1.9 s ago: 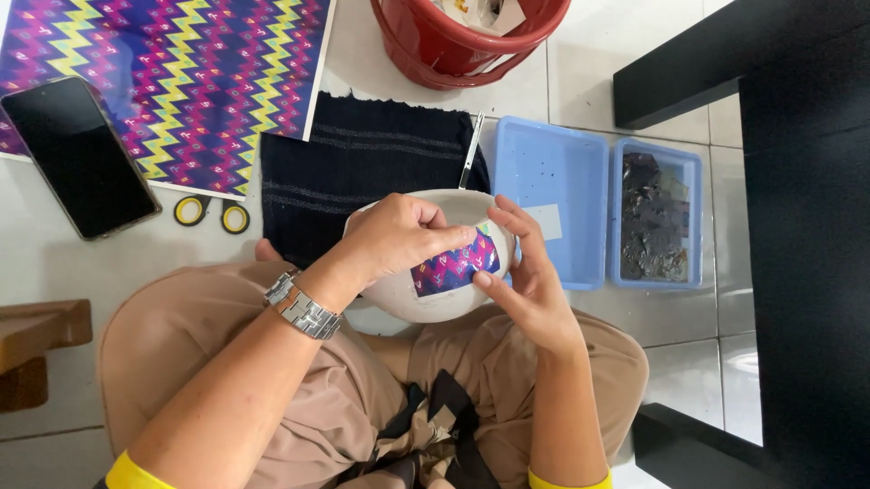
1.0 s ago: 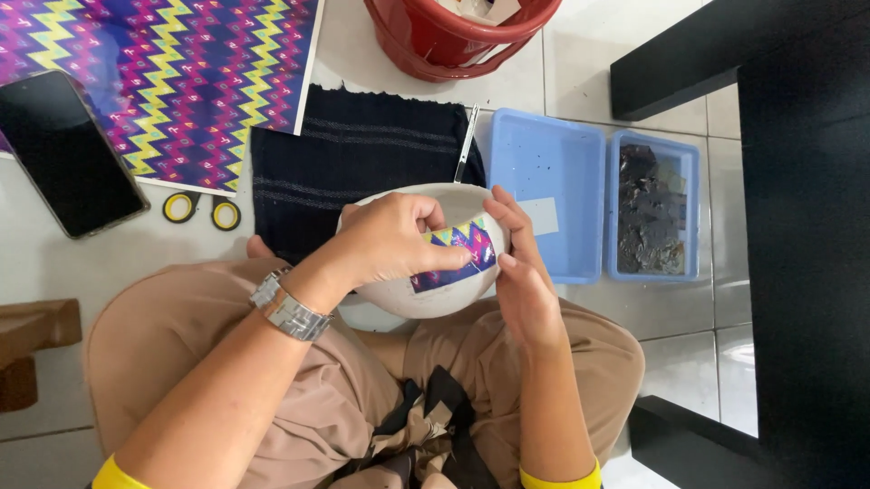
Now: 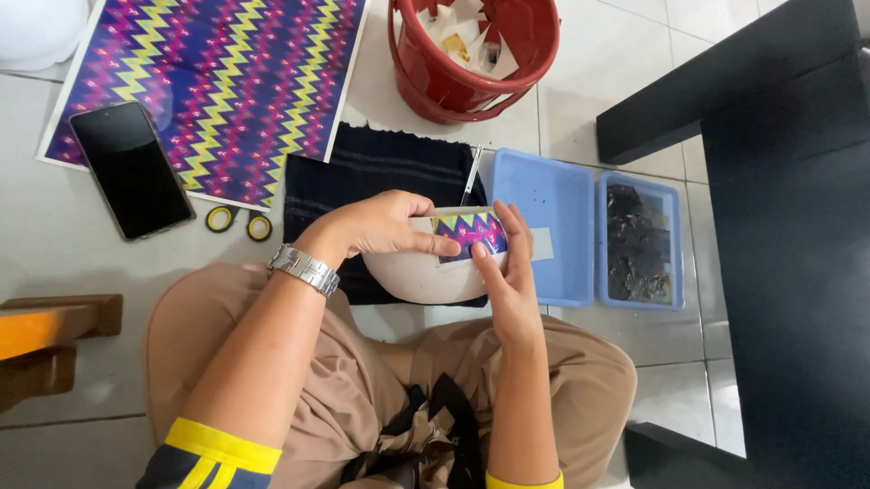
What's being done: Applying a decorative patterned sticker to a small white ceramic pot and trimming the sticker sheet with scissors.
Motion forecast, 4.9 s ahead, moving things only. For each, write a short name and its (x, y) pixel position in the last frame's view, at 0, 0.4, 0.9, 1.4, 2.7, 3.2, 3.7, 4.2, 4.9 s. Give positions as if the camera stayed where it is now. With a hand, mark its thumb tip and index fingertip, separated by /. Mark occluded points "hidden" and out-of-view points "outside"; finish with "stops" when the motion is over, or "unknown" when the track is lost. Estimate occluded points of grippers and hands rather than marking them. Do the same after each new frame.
left hand: (461, 254)/(437, 242) (461, 257)/(441, 242) (454, 220)/(439, 241) (473, 254)/(439, 232) (486, 237)/(444, 249) (479, 242)/(444, 246) (474, 244)/(441, 248) (478, 199)/(455, 240) (459, 309)/(446, 276)
right hand: (475, 245)/(498, 203) (480, 251)/(505, 206) (508, 240)/(502, 205) (492, 234)/(487, 200) (474, 248)/(487, 202) (505, 236)/(511, 196) (485, 212)/(480, 209) (495, 225)/(483, 198) (490, 306)/(478, 247)

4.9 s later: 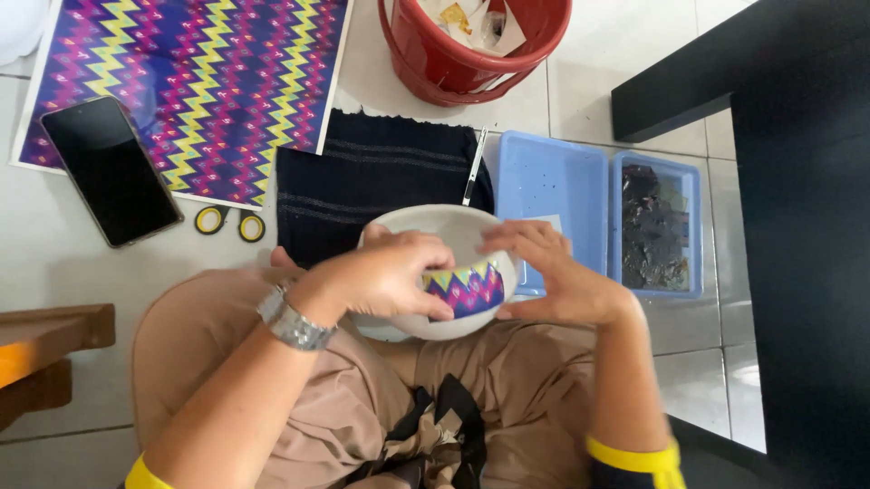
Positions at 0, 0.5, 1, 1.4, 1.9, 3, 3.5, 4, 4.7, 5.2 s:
small white ceramic pot with patterned sticker: (439, 270) (425, 202) (419, 205) (422, 207) stops
black smartphone: (111, 171) (111, 171) (111, 171) (111, 171) (111, 171) (111, 171) (111, 171) (111, 171) (104, 173) (111, 114)
left hand: (458, 320)/(444, 281) (416, 281)/(413, 257) (376, 272)/(376, 236) (386, 278)/(382, 247) (135, 66)/(87, 53) (208, 111)/(128, 79) (457, 262)/(420, 225) (406, 201)/(372, 172) (185, 209)/(53, 216) (184, 184)/(121, 183)
right hand: (492, 315)/(477, 251) (458, 286)/(465, 255) (434, 286)/(447, 268) (425, 292)/(444, 271) (438, 274)/(441, 255) (467, 247)/(469, 245) (478, 249)/(476, 233) (473, 245)/(471, 228) (478, 237)/(479, 235) (432, 235)/(397, 193)

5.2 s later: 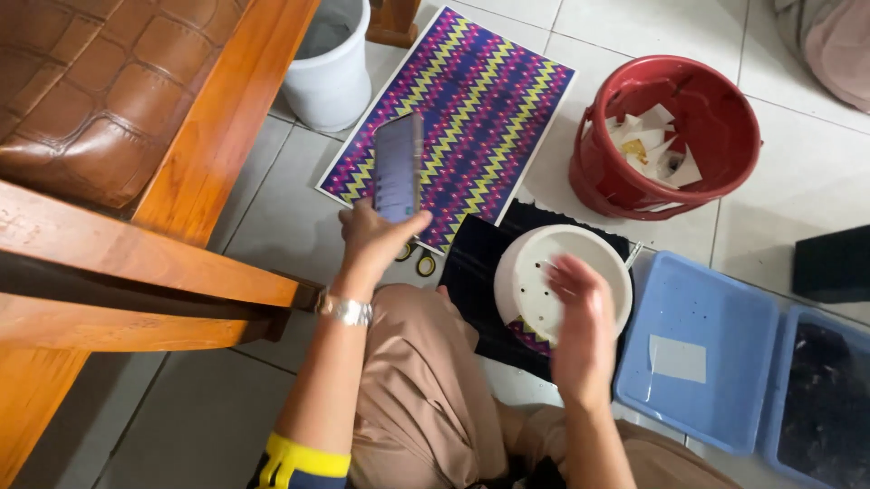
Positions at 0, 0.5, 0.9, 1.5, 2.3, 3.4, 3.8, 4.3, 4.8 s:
black smartphone: (398, 168) (499, 203) (487, 203) (469, 195) (466, 193) (457, 191) (452, 189) (455, 191) (459, 192)
left hand: (427, 218)/(388, 208) (516, 249)/(464, 199) (432, 192)/(454, 188) (426, 197)/(443, 186) (428, 201)/(439, 183) (426, 224)/(433, 180) (426, 227)/(430, 179) (433, 227)/(434, 182) (439, 232)/(436, 183)
right hand: (593, 296)/(570, 260) (551, 204)/(537, 178) (500, 189)/(524, 174) (446, 268)/(494, 206) (450, 254)/(495, 207) (465, 258)/(487, 207) (462, 254)/(481, 203) (464, 248)/(483, 202) (462, 230)/(481, 208)

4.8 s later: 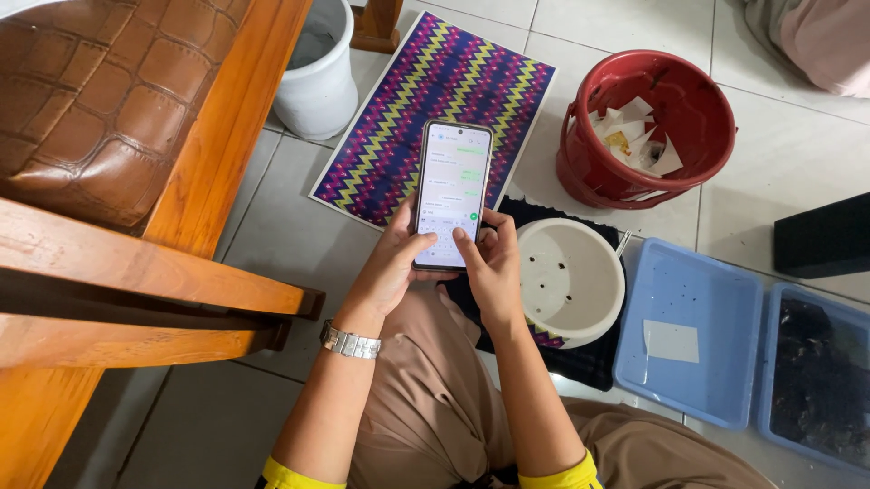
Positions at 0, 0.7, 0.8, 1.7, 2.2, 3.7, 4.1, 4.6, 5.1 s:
black smartphone: (453, 196) (451, 196) (452, 195) (450, 196) (451, 196) (432, 192) stops
left hand: (436, 235)/(430, 187) (434, 233)/(427, 186) (436, 233)/(430, 186) (427, 224)/(428, 188) (416, 210)/(429, 187) (400, 205)/(408, 184) (402, 205)/(411, 184) stops
right hand: (458, 232)/(475, 209) (456, 237)/(475, 208) (455, 232)/(475, 212) (466, 230)/(471, 214) (453, 210)/(487, 167) (424, 264)/(468, 204) (425, 261)/(472, 204) (447, 245)/(489, 188) (448, 220)/(467, 167)

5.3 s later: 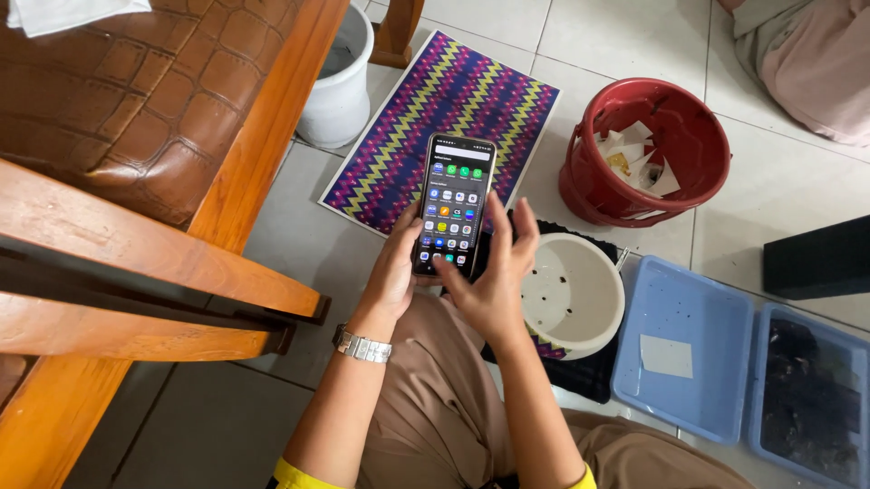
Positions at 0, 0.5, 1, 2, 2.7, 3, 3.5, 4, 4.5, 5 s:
black smartphone: (453, 206) (455, 208) (455, 208) (452, 207) (369, 219) (352, 229) (366, 238) stops
left hand: (419, 216)/(426, 196) (417, 215)/(421, 200) (419, 215)/(424, 195) (417, 214)/(418, 197) (347, 224)/(343, 217) (331, 227)/(333, 228) (572, 332)/(576, 309) (568, 357)/(552, 340) (558, 361)/(554, 344) (565, 357)/(561, 343)
right hand: (434, 264)/(493, 195) (445, 256)/(490, 198) (429, 258)/(438, 211) (443, 252)/(436, 226) (609, 334)/(612, 312) (568, 359)/(579, 340) (582, 354)/(585, 346) stops

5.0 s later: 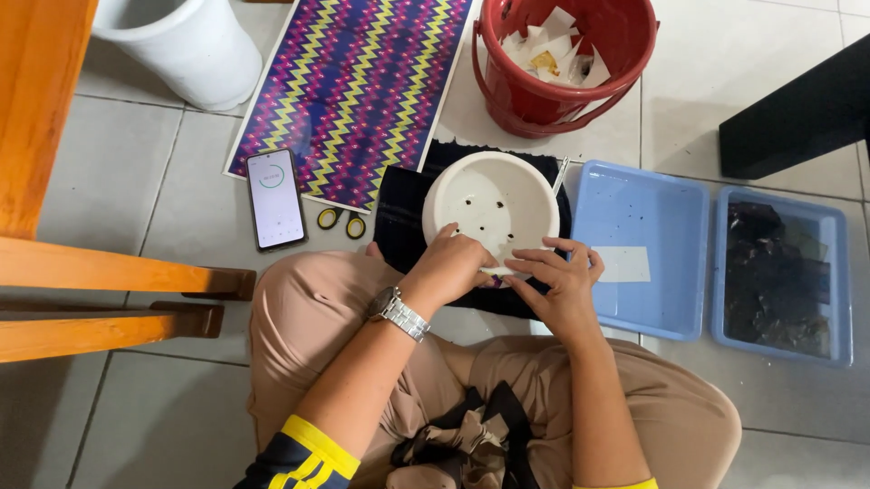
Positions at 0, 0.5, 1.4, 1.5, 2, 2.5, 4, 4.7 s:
small white ceramic pot with patterned sticker: (491, 217) (493, 215) (491, 205) (492, 198) (494, 199) (496, 196) (503, 207) (486, 232)
left hand: (494, 283)/(491, 269) (498, 287)/(492, 271) (517, 147)/(505, 175) (500, 150)/(493, 171) (501, 183)/(491, 164) (508, 181)/(495, 166) (515, 255)/(516, 229) (473, 310)/(474, 283)
right hand: (507, 278)/(508, 266) (506, 282)/(518, 243) (466, 241)/(517, 177) (463, 229)/(516, 160) (464, 225)/(518, 159) (463, 222)/(528, 154) (578, 224)/(574, 200) (509, 302)/(508, 276)

